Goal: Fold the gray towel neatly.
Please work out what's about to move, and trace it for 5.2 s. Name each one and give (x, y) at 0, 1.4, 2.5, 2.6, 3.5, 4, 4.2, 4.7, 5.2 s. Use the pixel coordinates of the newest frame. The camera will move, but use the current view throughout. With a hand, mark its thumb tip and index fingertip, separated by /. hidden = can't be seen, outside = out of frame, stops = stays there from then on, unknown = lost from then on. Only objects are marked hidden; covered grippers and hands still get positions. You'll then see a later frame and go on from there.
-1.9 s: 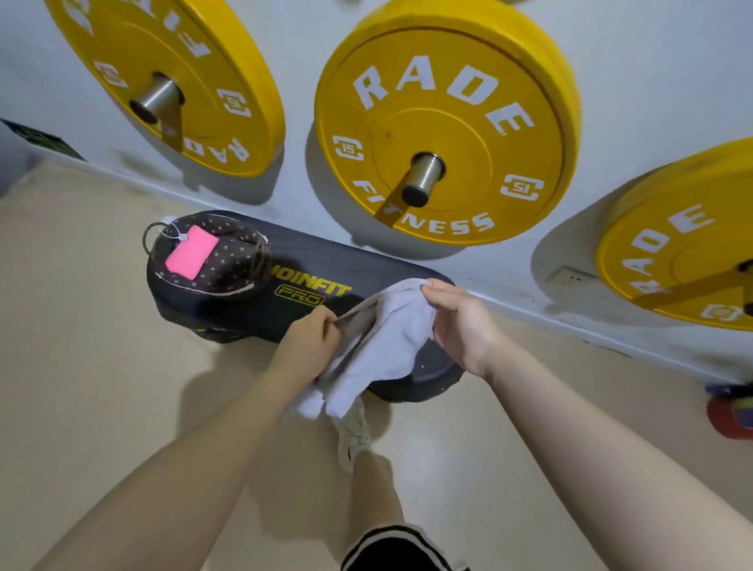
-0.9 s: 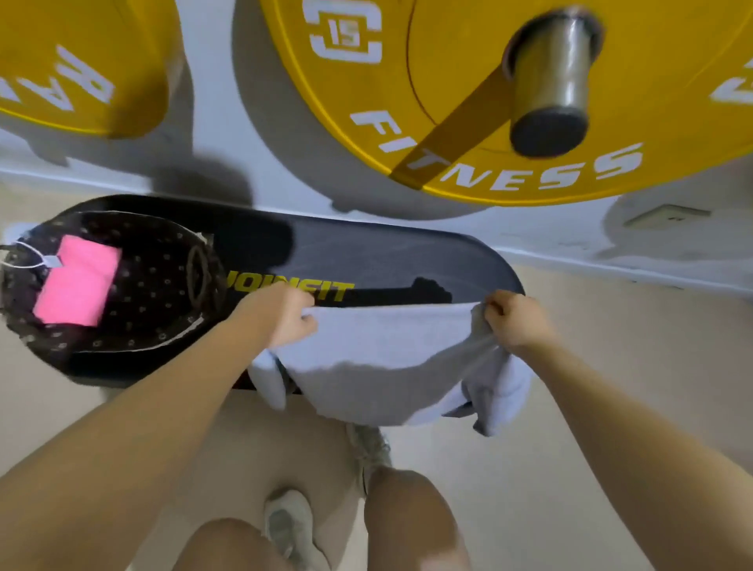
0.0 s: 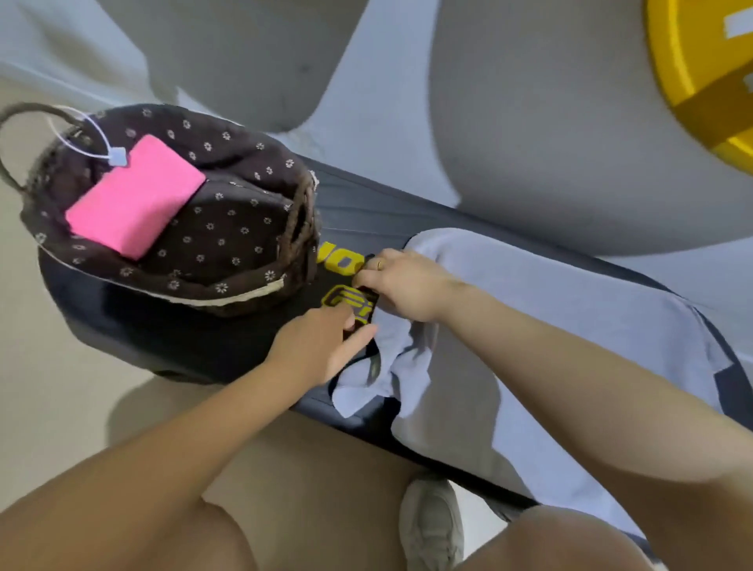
gray towel: (541, 353) (459, 404) (486, 333) (498, 330) (505, 342) (481, 353) (484, 341) (479, 385) (478, 384)
left hand: (372, 322)/(348, 333) (296, 328)/(291, 328) (643, 354)/(648, 316) (644, 349)/(648, 303) (689, 459)/(712, 401) (627, 464)/(646, 412) (550, 405)/(534, 370) (285, 373)/(271, 348) (277, 347)/(269, 352)
right hand: (379, 285)/(358, 275) (405, 197)/(404, 203) (730, 379)/(725, 387) (706, 356)/(708, 363) (705, 482)/(737, 498) (747, 527)/outside (590, 390)/(593, 381) (380, 244)/(382, 234) (387, 219)/(395, 223)

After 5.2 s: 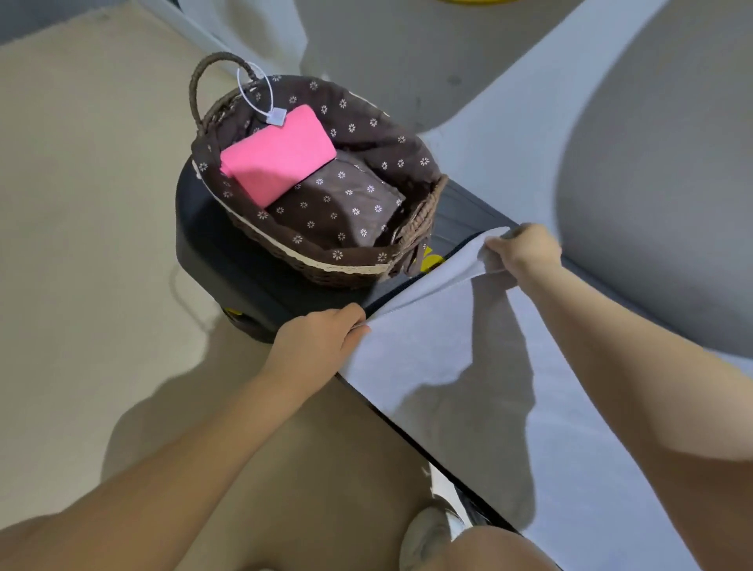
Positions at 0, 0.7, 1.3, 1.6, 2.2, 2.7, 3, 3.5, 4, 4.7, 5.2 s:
gray towel: (553, 430) (587, 382) (586, 411) (578, 412) (594, 419) (597, 434) (594, 428) (590, 440) (581, 435) (592, 431) (604, 442)
left hand: (369, 324)/(354, 327) (551, 364)/(528, 362) outside outside/(702, 567) outside/(582, 558) outside outside (584, 386)/(594, 346) (570, 398)/(564, 345) (487, 450)/(501, 369) (463, 444)/(472, 420)
right hand: (494, 239)/(499, 246) (664, 222)/(674, 222) outside outside outside outside outside outside outside (648, 483)/(690, 462) outside

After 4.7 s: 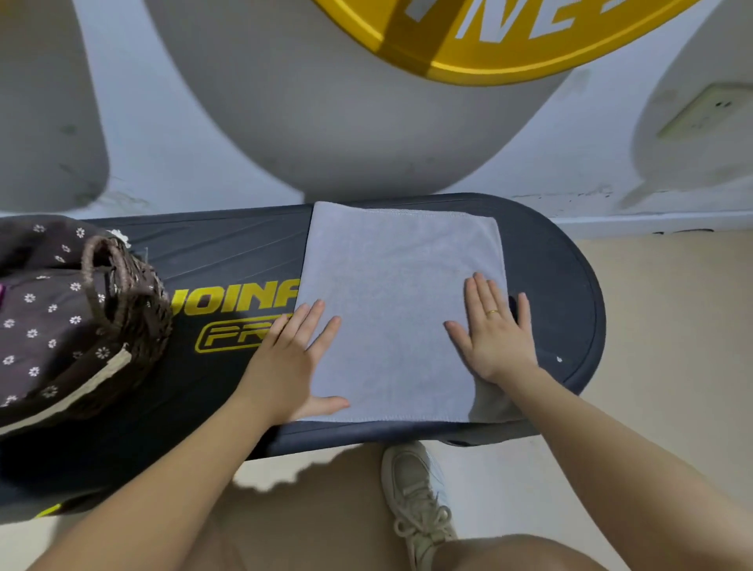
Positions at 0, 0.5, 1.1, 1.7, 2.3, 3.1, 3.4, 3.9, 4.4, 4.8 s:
gray towel: (402, 316) (406, 319) (406, 305) (409, 329) (401, 307) (406, 298) (399, 301) (404, 300) (399, 296) (364, 289)
left hand: (347, 399)/(323, 328) (324, 414)/(317, 391) (317, 394)/(314, 370) (321, 320)/(327, 327) (313, 245)/(300, 272) (371, 288)/(366, 270) (372, 315)/(325, 257) (413, 301)/(384, 253) (444, 317)/(430, 259) (357, 243)/(367, 252)
right hand: (449, 318)/(468, 278) (501, 447)/(484, 408) (515, 365)/(502, 363) (508, 316)/(516, 336) (477, 273)/(472, 262) (388, 298)/(381, 279) (433, 283)/(441, 245) (475, 300)/(488, 270) (468, 284)/(464, 289) (344, 285)/(338, 261)

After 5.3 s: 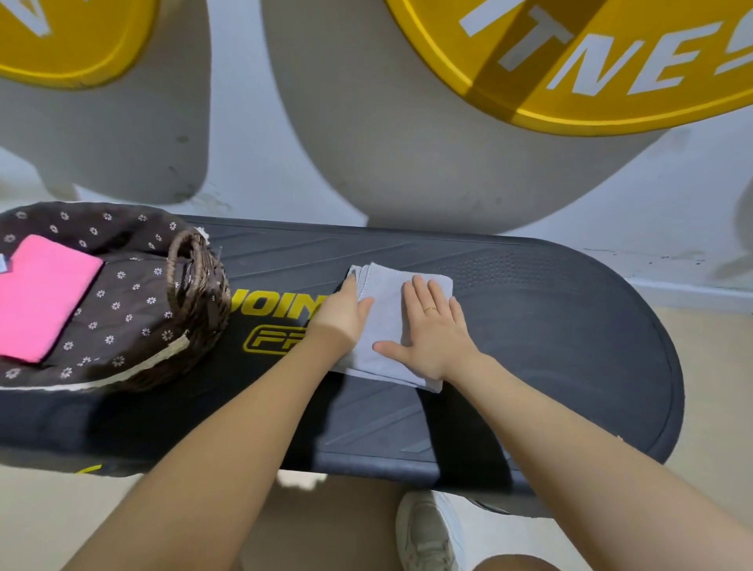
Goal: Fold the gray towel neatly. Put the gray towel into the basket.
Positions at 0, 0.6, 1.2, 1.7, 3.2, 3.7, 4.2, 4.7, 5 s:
gray towel: (391, 324) (395, 325) (399, 329) (377, 320) (353, 309) (212, 296) (25, 272) (53, 304) (49, 302)
left hand: (367, 294)/(352, 268) (394, 329)/(381, 293) (383, 333)/(401, 313) (369, 298)/(382, 301) (337, 321)/(333, 292) (233, 327)/(223, 263) outside (38, 328)/outside (36, 325)/outside
right hand: (375, 339)/(408, 279) (367, 377)/(411, 294) (442, 333)/(454, 320) (392, 313)/(382, 295) (330, 328)/(358, 336) (270, 291)/(236, 264) (44, 238)/(31, 217) (68, 281)/(64, 256) (66, 274)/(78, 256)

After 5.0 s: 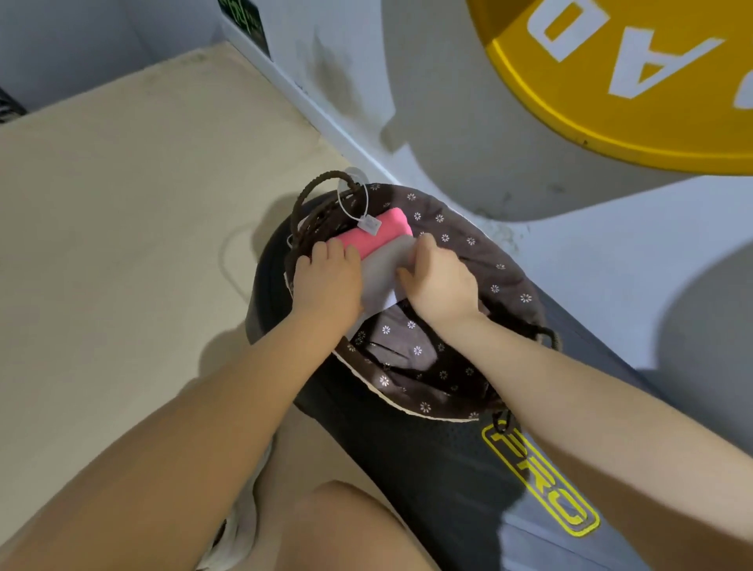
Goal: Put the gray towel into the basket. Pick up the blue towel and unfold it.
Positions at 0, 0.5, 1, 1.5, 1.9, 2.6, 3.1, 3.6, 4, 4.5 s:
gray towel: (380, 280) (379, 264) (376, 289) stops
left hand: (358, 290)/(345, 251) (357, 286)/(339, 234) outside unknown
right hand: (408, 268)/(420, 254) (389, 305)/(380, 290) outside/(671, 145) unknown

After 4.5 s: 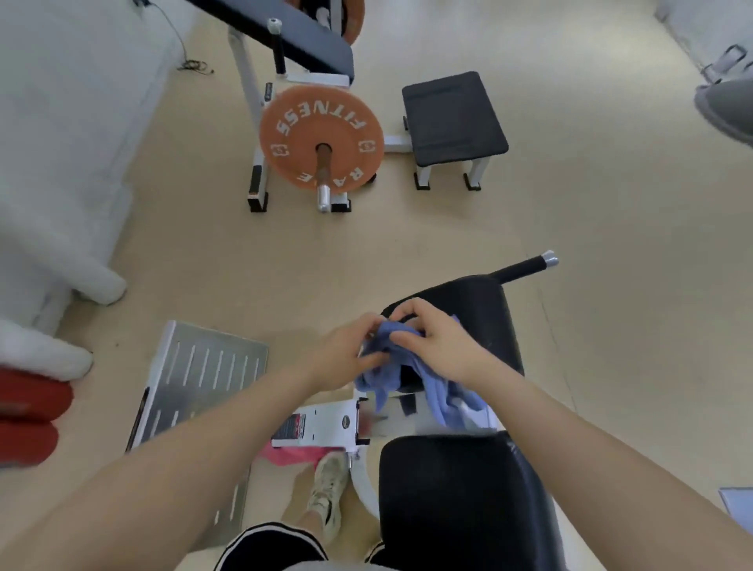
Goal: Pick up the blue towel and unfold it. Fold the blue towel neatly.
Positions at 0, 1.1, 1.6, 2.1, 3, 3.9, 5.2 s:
blue towel: (418, 367) hidden hidden hidden hidden outside outside

